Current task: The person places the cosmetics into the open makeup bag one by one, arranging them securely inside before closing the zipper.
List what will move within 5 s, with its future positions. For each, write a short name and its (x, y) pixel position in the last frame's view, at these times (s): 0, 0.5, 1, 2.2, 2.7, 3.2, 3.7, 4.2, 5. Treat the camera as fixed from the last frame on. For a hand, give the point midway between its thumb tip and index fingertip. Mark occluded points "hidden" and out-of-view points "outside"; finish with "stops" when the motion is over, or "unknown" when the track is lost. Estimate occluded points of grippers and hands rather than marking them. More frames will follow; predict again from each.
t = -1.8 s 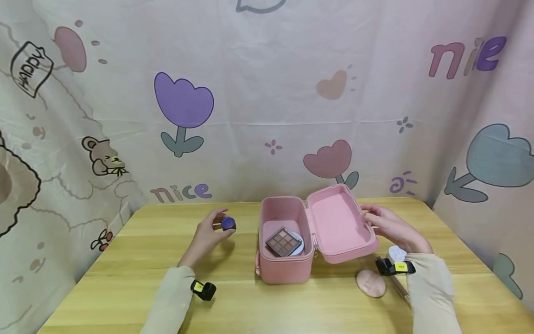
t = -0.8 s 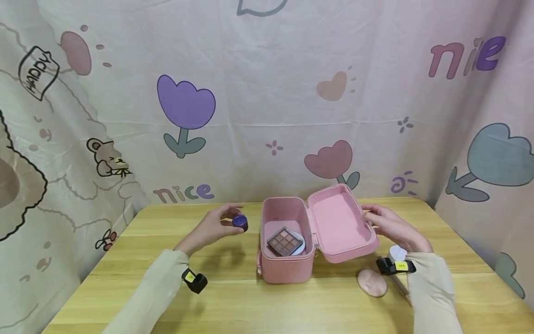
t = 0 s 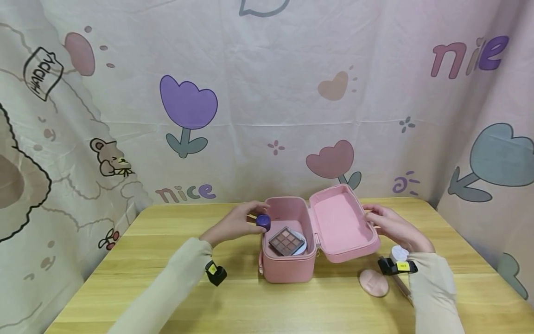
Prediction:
small purple jar: (264, 222) (275, 223) (285, 230) (298, 251) stops
left hand: (263, 220) (275, 221) (286, 230) (296, 224) (288, 220) (253, 214) (258, 228) (257, 229) (250, 230)

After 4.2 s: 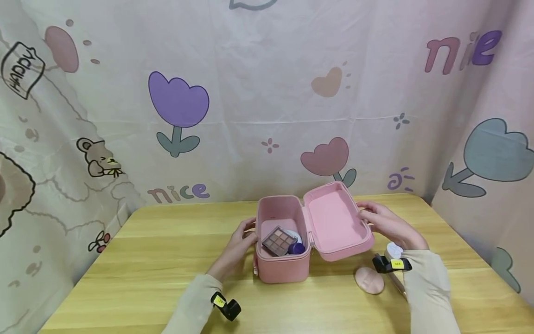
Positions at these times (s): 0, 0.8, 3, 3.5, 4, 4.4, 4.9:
slim beige concealer tube: (398, 282) (398, 282) (398, 282) (384, 269) (386, 267) (383, 255) (380, 241)

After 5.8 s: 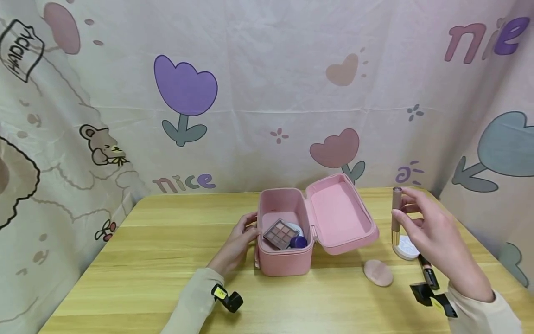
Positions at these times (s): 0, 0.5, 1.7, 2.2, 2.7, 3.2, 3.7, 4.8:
slim beige concealer tube: (396, 216) (387, 207) (339, 209) (321, 215) (318, 218) (311, 212) (299, 215) (279, 224)
right hand: (396, 205) (389, 198) (337, 196) (317, 203) (312, 211) (303, 201) (293, 208) (262, 212)

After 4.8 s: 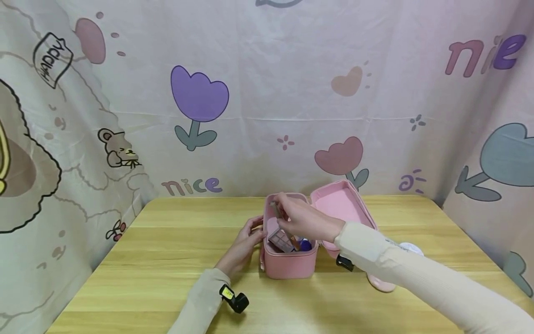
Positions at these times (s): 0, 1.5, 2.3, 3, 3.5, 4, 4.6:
slim beige concealer tube: (285, 225) (271, 235) stops
right hand: (269, 214) (262, 233) (274, 229) (276, 227) (286, 210) (315, 193) (379, 181)

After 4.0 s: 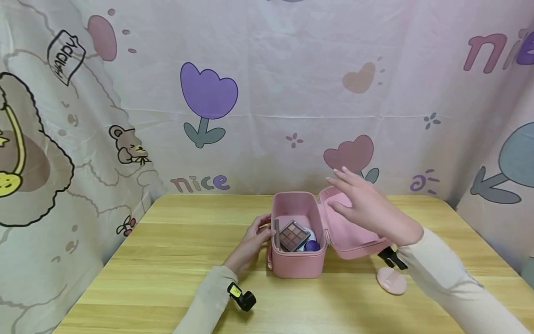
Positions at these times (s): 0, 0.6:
right hand: (325, 192) (392, 181)

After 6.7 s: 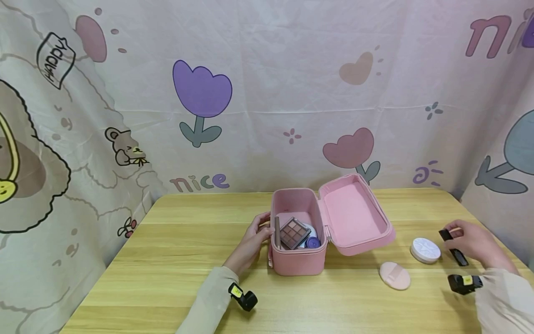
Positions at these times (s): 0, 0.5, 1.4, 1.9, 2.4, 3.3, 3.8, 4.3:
black makeup stick: (454, 248) (446, 233) (433, 214) (431, 205) (428, 196) (409, 186) (387, 194) (358, 191)
right hand: (445, 238) (442, 225) (431, 208) (432, 200) (428, 192) (409, 182) (384, 189) (352, 187)

